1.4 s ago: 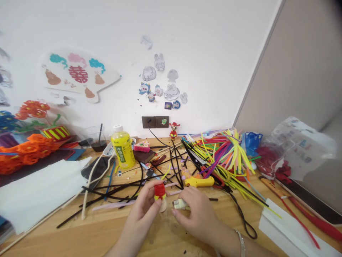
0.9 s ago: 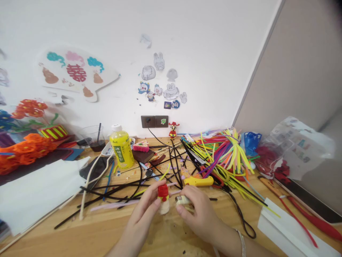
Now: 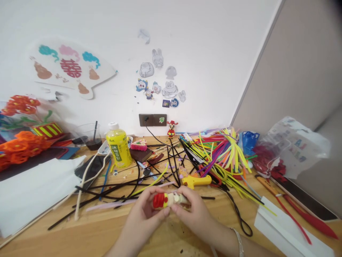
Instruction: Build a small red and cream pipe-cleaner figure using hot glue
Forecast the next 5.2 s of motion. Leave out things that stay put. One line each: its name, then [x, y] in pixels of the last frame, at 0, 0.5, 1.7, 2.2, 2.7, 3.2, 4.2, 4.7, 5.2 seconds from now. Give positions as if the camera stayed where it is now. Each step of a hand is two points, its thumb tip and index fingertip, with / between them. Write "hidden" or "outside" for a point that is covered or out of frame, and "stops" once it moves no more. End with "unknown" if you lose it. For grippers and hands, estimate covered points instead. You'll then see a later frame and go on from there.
red, yellow and cream pipe-cleaner figure: [163, 200] [171, 198] [168, 197] [168, 199] [167, 199] [163, 202] [165, 218] [163, 215] [163, 218]
cream lighter: [181, 199] [185, 190] [184, 200] [184, 202] [183, 202] [184, 197] [180, 208] [178, 210] [177, 210]
left hand: [171, 208]/[164, 195] [168, 204]/[171, 186] [167, 210]/[165, 184] [166, 207]/[167, 186] [167, 204]/[169, 187] [159, 192]/[169, 194] [165, 200]/[172, 221] [161, 198]/[169, 219] [160, 194]/[167, 226]
right hand: [173, 206]/[175, 203] [179, 194]/[179, 192] [179, 203]/[184, 211] [180, 205]/[182, 212] [178, 204]/[172, 206] [178, 200]/[180, 206] [167, 218]/[173, 214] [168, 216]/[171, 213] [168, 222]/[167, 205]

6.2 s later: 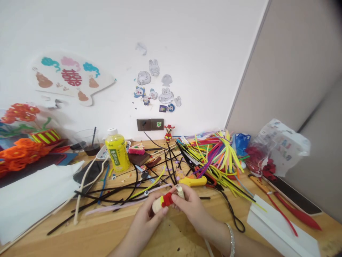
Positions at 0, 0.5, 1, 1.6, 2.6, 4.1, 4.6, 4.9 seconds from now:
red, yellow and cream pipe-cleaner figure: [162, 203] [163, 204] [162, 206] [161, 207] [161, 210] [160, 217] [166, 212] [163, 212]
cream lighter: [181, 192] [182, 195] [183, 200] [181, 201] [182, 200] [179, 216] [179, 200] [175, 205]
left hand: [169, 206]/[168, 199] [168, 206]/[170, 201] [169, 208]/[170, 206] [170, 210]/[170, 202] [171, 213]/[168, 206] [170, 227]/[169, 218] [175, 233]/[174, 216] [173, 227]/[175, 208]
right hand: [171, 196]/[171, 196] [171, 199]/[172, 198] [172, 203]/[171, 202] [171, 202]/[167, 199] [170, 204]/[168, 202] [169, 221]/[165, 213] [168, 205]/[166, 199] [165, 215]/[163, 199]

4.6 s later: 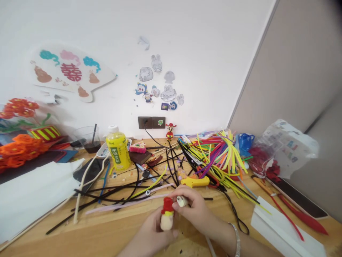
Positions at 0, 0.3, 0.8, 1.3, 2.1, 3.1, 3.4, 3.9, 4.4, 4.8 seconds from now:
cream lighter: [182, 201] [178, 207] [181, 206] [180, 200] [181, 208] [186, 216] [188, 212] [187, 209] [188, 210] [185, 204]
left hand: [177, 235]/[177, 217] [175, 228]/[177, 208] [176, 221]/[173, 220] [171, 216]/[171, 210] [170, 217]/[172, 208] [173, 220]/[175, 216] [172, 224]/[172, 216] [171, 220]/[173, 215] stops
right hand: [171, 206]/[168, 200] [167, 217]/[165, 200] [171, 211]/[168, 208] [170, 207]/[167, 201] [172, 215]/[168, 205] [174, 223]/[170, 209] [176, 223]/[170, 210] [174, 213]/[168, 209] [174, 213]/[169, 209] [172, 213]/[165, 205]

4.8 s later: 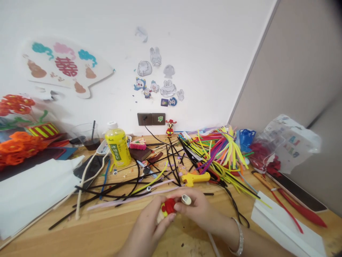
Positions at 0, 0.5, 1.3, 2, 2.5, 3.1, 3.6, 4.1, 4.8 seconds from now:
red, yellow and cream pipe-cleaner figure: [167, 208] [169, 209] [169, 212] [168, 212] [168, 203] [168, 205] [169, 202] [172, 208] [168, 198]
cream lighter: [186, 200] [186, 214] [190, 221] [189, 221] [183, 201] [179, 200] [181, 191] [181, 193] [181, 206]
left hand: [172, 214]/[172, 211] [172, 215]/[173, 212] [173, 217]/[173, 215] [173, 216]/[172, 213] [173, 209]/[173, 196] [175, 211]/[174, 210] [168, 196]/[172, 196] [173, 202]/[174, 210] [170, 198]/[169, 191]
right hand: [173, 208]/[166, 200] [175, 215]/[166, 202] [177, 219]/[171, 206] [175, 222]/[169, 207] [172, 205]/[166, 195] [168, 208]/[167, 201] [172, 200]/[171, 197] [176, 208]/[173, 203] [173, 206]/[171, 202]

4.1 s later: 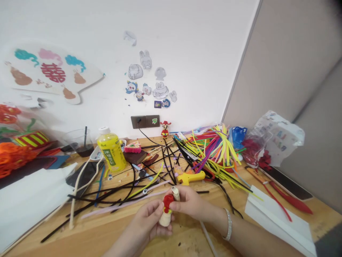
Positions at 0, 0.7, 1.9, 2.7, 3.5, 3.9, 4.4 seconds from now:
red, yellow and cream pipe-cleaner figure: [167, 209] [164, 200] [165, 199] [164, 202] [164, 201] [163, 203] [160, 197]
cream lighter: [176, 193] [176, 206] [174, 208] [176, 209] [182, 206] [182, 210] [183, 212]
left hand: [168, 203]/[170, 211] [165, 199]/[164, 193] [163, 198]/[164, 198] [166, 206]/[168, 202] [166, 208]/[165, 196] [164, 210]/[168, 199] [163, 203]/[162, 194]
right hand: [170, 209]/[168, 204] [169, 207]/[166, 204] [168, 207]/[163, 194] [170, 207]/[162, 199] [169, 210]/[168, 192] [170, 211]/[167, 195] [170, 212]/[165, 185]

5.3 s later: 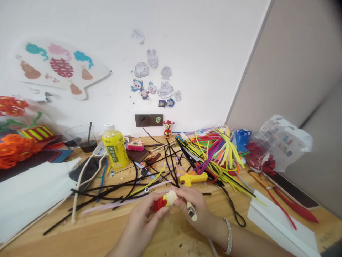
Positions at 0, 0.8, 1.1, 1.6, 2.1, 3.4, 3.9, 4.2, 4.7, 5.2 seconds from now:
red, yellow and cream pipe-cleaner figure: [165, 201] [166, 193] [164, 196] [167, 201] [166, 198] [157, 186] [162, 192] [161, 193] [128, 174] hidden
cream lighter: [191, 211] [189, 198] [181, 204] [183, 199] [186, 195] [168, 212] stops
left hand: [167, 207]/[169, 203] [163, 197]/[166, 186] [164, 198]/[165, 189] [168, 203]/[171, 195] [167, 200]/[169, 192] [163, 196]/[161, 182] [169, 200]/[165, 184] [168, 202]/[167, 188] [140, 176]/[131, 165] unknown
right hand: [176, 202]/[168, 192] [173, 197]/[173, 192] [169, 203]/[171, 202] [170, 200]/[172, 201] [174, 192]/[173, 202] [172, 191]/[164, 189] [171, 196]/[164, 200] [170, 202]/[167, 208] [170, 205]/[160, 199] [167, 210]/[158, 207]

